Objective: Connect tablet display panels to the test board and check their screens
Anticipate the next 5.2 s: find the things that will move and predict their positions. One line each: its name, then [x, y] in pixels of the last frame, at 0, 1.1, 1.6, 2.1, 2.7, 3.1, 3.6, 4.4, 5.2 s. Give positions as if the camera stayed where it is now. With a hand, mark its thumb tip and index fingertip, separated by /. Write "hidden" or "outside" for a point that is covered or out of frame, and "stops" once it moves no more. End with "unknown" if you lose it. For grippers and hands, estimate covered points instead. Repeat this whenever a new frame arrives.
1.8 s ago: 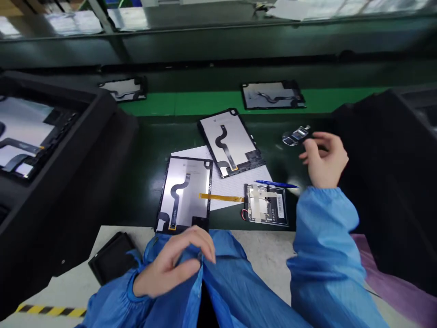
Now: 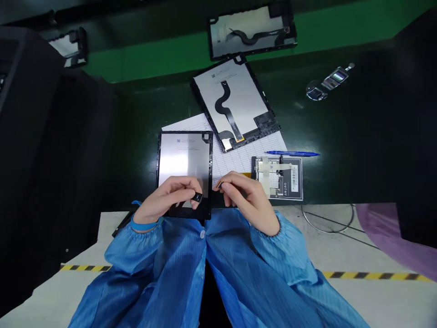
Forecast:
orange ribbon cable of the test board: [236, 179] [241, 177] [241, 178] [240, 178] [240, 178] [241, 177] [233, 182] [224, 177] [221, 182]
left hand: [200, 188]/[197, 201] [212, 187]/[211, 193] [211, 186]/[210, 192] [215, 190]/[210, 198] [219, 192]/[212, 198] [219, 193]/[212, 201] [221, 191]/[212, 199] [170, 178]/[170, 160] [180, 177]/[172, 174]
right hand: [222, 183]/[215, 192] [220, 188]/[218, 199] [219, 188]/[217, 198] [218, 191]/[218, 202] [218, 191]/[218, 201] [216, 194]/[215, 203] [237, 200]/[232, 202] [208, 212]/[212, 226] [226, 180]/[224, 184]

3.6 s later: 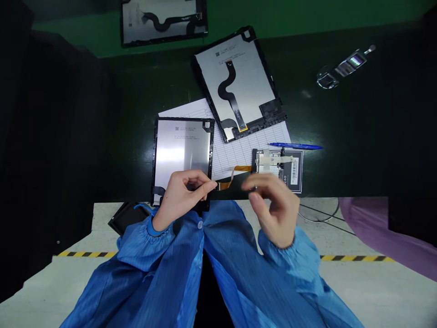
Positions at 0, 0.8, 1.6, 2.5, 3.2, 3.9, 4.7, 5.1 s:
orange ribbon cable of the test board: [234, 174] [224, 168] [223, 173] [213, 172] [212, 171] [217, 174] stops
left hand: [222, 183]/[213, 191] [168, 168]/[168, 149] [178, 168]/[169, 165] [152, 141]/[180, 150] [179, 165]/[181, 170] [192, 174]/[194, 177] [200, 175]/[203, 179] [200, 177]/[204, 181]
right hand: [239, 192]/[233, 195] [207, 203]/[211, 217] [228, 172]/[225, 176] [208, 173]/[206, 177] [206, 172]/[201, 174] [203, 174]/[203, 178] stops

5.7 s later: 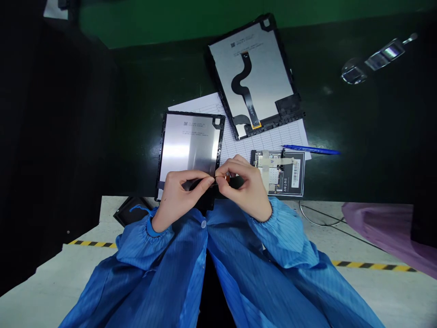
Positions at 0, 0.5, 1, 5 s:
tablet display panel with black flex cable: [191, 159] [191, 159] [191, 159] [228, 186]
left hand: [213, 176]/[214, 183] [213, 174]/[214, 183] [211, 173]/[212, 182] [186, 188]/[196, 187]
right hand: [218, 176]/[219, 185] [216, 174]/[217, 183] [219, 173]/[215, 177] [294, 162]/[290, 176]

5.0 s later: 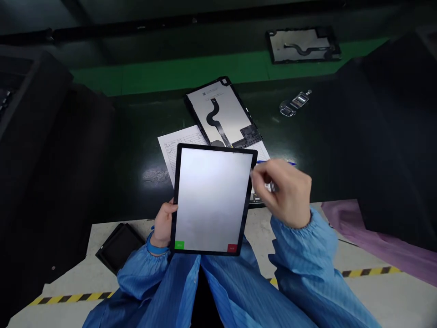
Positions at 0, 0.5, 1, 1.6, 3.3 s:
tablet display panel with black flex cable: [212, 200] [216, 202] [207, 198] [211, 203] [226, 210]
clear protective film: [214, 198] [217, 224] [219, 222] [198, 184] [202, 170]
left hand: [177, 205]/[186, 203] [177, 217]/[185, 212] [172, 212]/[173, 212] [178, 207]/[175, 207] [179, 189]/[185, 176]
right hand: [253, 174]/[253, 185] [323, 308]/[308, 294] [302, 304]/[318, 287] [231, 166]/[227, 135] [244, 129]/[219, 132]

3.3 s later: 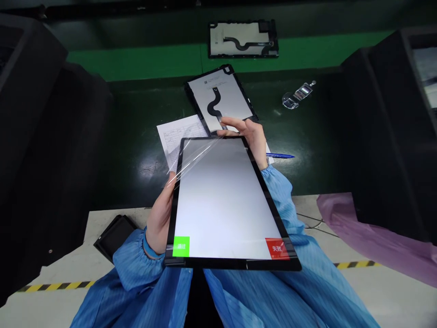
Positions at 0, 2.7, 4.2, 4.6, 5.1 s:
tablet display panel with black flex cable: [224, 198] [201, 171] hidden [175, 177] [173, 179]
clear protective film: [201, 159] [210, 169] hidden hidden hidden
left hand: [178, 176]/[184, 164] [164, 164]/[172, 162] unknown
right hand: [245, 117]/[220, 121] [294, 120]/[240, 133] [258, 163]/[252, 160] stops

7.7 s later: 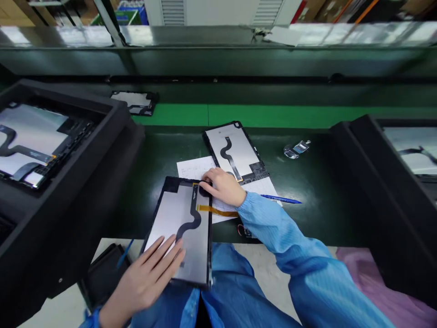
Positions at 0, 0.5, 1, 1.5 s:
tablet display panel with black flex cable: [180, 231] [225, 110] [221, 98] [221, 98]
right hand: [200, 182]/[202, 181] [249, 105]/[251, 110] [259, 107]/[259, 109] [249, 165]/[247, 161]

